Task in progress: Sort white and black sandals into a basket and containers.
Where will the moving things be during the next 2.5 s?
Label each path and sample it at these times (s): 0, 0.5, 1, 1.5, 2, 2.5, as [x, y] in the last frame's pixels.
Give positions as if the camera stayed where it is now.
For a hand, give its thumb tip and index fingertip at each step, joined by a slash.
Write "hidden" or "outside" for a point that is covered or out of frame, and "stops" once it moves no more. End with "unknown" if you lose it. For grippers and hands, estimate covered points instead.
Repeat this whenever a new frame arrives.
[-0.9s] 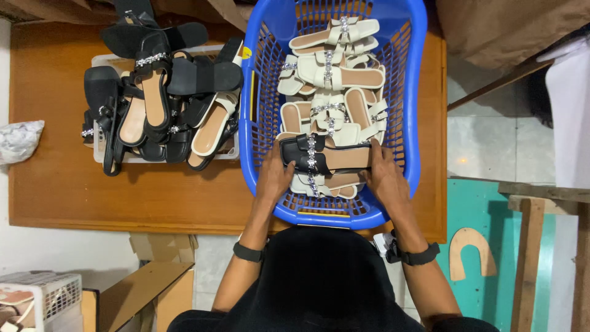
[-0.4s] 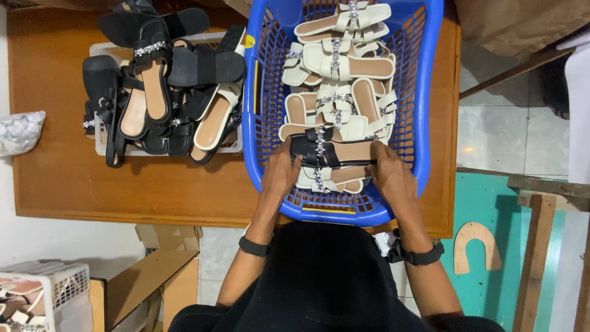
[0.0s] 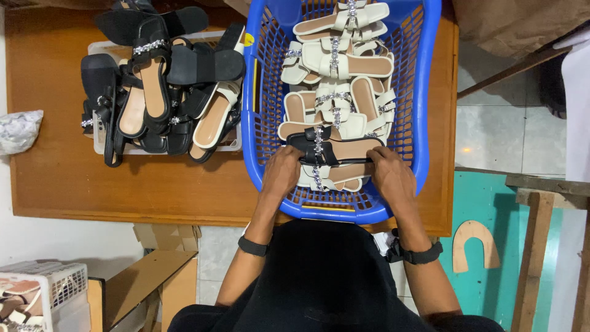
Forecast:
left hand: [295, 160]/[301, 153] [291, 174]/[301, 154] [285, 164]/[283, 151] [220, 177]/[216, 162] [133, 163]/[131, 152] [131, 115]/[121, 99]
right hand: [374, 164]/[369, 153] [369, 163]/[365, 154] [359, 167]/[363, 155] [295, 179]/[298, 163] [174, 155]/[177, 139] [123, 108]/[133, 91]

